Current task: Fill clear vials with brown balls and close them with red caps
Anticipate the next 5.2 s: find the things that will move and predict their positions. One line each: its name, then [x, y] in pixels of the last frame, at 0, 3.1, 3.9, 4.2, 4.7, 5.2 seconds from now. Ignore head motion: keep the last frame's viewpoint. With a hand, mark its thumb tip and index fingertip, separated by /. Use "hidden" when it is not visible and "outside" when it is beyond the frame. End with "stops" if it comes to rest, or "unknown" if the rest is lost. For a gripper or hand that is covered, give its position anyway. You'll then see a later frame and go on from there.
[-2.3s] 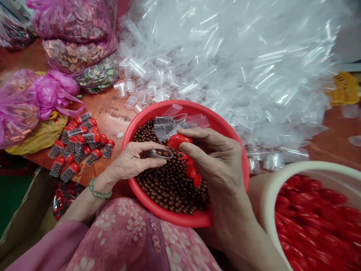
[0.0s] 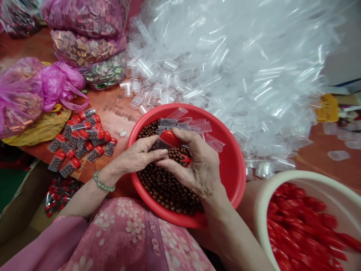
clear vial with brown balls: hidden hidden [171, 126] [164, 137] [168, 138] [159, 139]
clear vial with brown balls: hidden hidden [193, 131] [181, 155] [180, 163] [180, 166]
right hand: [157, 159]/[169, 132] [190, 147]/[183, 144] [190, 137]/[187, 129] [184, 154]/[178, 148] [182, 165]/[182, 166] [182, 164]/[179, 166]

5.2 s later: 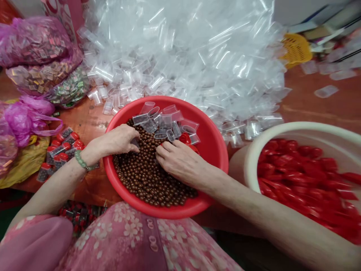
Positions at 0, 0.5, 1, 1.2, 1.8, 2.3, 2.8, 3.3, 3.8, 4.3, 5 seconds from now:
clear vial with brown balls: [134, 142] hidden hidden hidden [143, 161] [143, 150] [136, 140] [142, 148] [139, 145] [132, 145] [132, 146]
clear vial with brown balls: [162, 161] [162, 164] [163, 166] [169, 161] [169, 175] [157, 170] [147, 165] [145, 167] [143, 169] [141, 172] [141, 172]
left hand: [136, 148]/[136, 144] [129, 144]/[126, 149] [136, 159]/[137, 162] [139, 165]/[143, 167] [145, 170]/[146, 163] [145, 157]/[143, 150] [144, 151]/[143, 140] [149, 161]/[150, 148] [147, 157]/[151, 141] [142, 151]/[144, 141] [138, 153]/[145, 144]
right hand: [162, 158]/[162, 161] [165, 168]/[159, 163] [163, 172]/[161, 163] [163, 171]/[163, 160] [167, 178]/[168, 177] [152, 174]/[143, 170] [148, 172]/[141, 163] [149, 177]/[138, 169] [146, 178]/[135, 164] [158, 158]/[150, 158] [158, 153]/[151, 155]

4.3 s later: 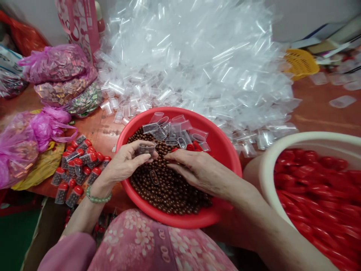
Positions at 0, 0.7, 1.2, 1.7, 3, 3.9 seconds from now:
clear vial with brown balls: [146, 150] [146, 151] [149, 151] [151, 156] [158, 158] [159, 160]
red cap: hidden hidden [185, 154] [185, 153] [172, 161] [162, 152]
left hand: [156, 156]/[157, 146] [152, 158]/[158, 149] [157, 157]/[160, 148] [164, 162]/[162, 156] [176, 168]/[168, 158] [179, 170]/[172, 172]
right hand: [170, 164]/[162, 164] [169, 160]/[162, 161] [190, 156]/[192, 156] [183, 155]/[184, 152] [178, 167]/[164, 154] [165, 157]/[157, 149]

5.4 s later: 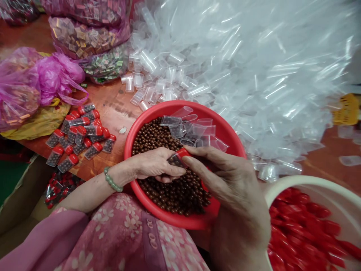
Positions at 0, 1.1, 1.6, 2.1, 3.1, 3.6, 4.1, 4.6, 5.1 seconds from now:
clear vial with brown balls: [175, 160] [182, 163] [173, 167] [177, 169] [175, 174] hidden hidden hidden hidden
clear vial with brown balls: [159, 169] [159, 169] [159, 169] [159, 169] [159, 169] [159, 169] [159, 169] [162, 167] [166, 165]
red cap: [183, 154] [190, 148] [181, 155] [182, 156] [183, 163] hidden hidden hidden hidden
red cap: hidden hidden hidden hidden hidden [193, 154] [190, 150] [192, 151] [205, 149]
left hand: [205, 178]/[177, 175] [199, 148]/[193, 166] [184, 138]/[191, 161] [177, 140]/[188, 163] [184, 153]/[187, 167] [60, 196]/[78, 186] [92, 186]/[99, 180] [161, 178]/[159, 168] [159, 175]/[162, 172]
right hand: [184, 160]/[180, 151] [168, 163]/[187, 137] [161, 175]/[178, 143] [166, 176]/[179, 145] [163, 179]/[174, 174] [193, 160]/[189, 153] [188, 155]/[183, 146] [190, 155]/[185, 148] [212, 149]/[212, 141]

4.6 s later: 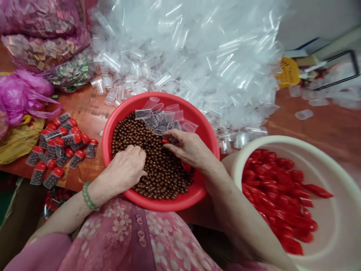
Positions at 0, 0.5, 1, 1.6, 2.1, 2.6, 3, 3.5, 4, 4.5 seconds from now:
clear vial with brown balls: [143, 161] [144, 159] [146, 156] [151, 145] [147, 147] [154, 146] [156, 143] [157, 145] [153, 145] [149, 146]
left hand: [144, 172]/[140, 163] [142, 169]/[145, 166] [152, 162]/[151, 142] [156, 151]/[148, 138] [148, 156]/[150, 143] [147, 149]/[152, 141] [150, 138]/[152, 134] [155, 142]/[164, 140] [143, 144]/[153, 134] [150, 151]/[160, 146]
right hand: [165, 144]/[160, 139] [175, 135]/[176, 128] [184, 134]/[182, 131] [155, 150]/[150, 146] [154, 150]/[149, 148] [154, 150]/[151, 148] [156, 148]/[154, 146] [157, 150]/[151, 147] [156, 148]/[152, 144] [154, 152]/[145, 138]

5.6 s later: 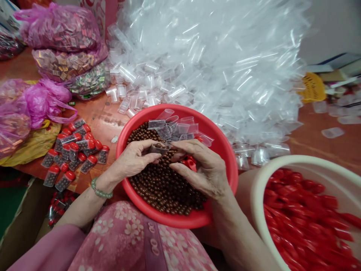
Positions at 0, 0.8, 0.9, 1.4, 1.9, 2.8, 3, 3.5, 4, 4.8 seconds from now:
clear vial with brown balls: [158, 151] [157, 152] [156, 153] [155, 152] [157, 156] [154, 154] [157, 154] [157, 154] [157, 157] [147, 150]
red cap: hidden hidden hidden hidden [188, 148] [186, 152] [182, 156] [173, 169] [189, 160] [160, 161]
left hand: [162, 156]/[170, 151] [161, 163]/[169, 158] [162, 163]/[169, 159] [165, 162]/[166, 156] [165, 162]/[168, 157] [165, 169]/[165, 151] [170, 172]/[167, 149] [174, 165]/[166, 152] [176, 166]/[166, 157] [161, 157]/[157, 150]
right hand: [166, 163]/[164, 144] [161, 158]/[157, 154] [161, 159]/[156, 154] [197, 149]/[192, 140] [186, 148]/[184, 144] [185, 156]/[182, 152] [185, 159]/[177, 159] [169, 174]/[166, 160] [193, 162]/[194, 158] [161, 166]/[154, 152]

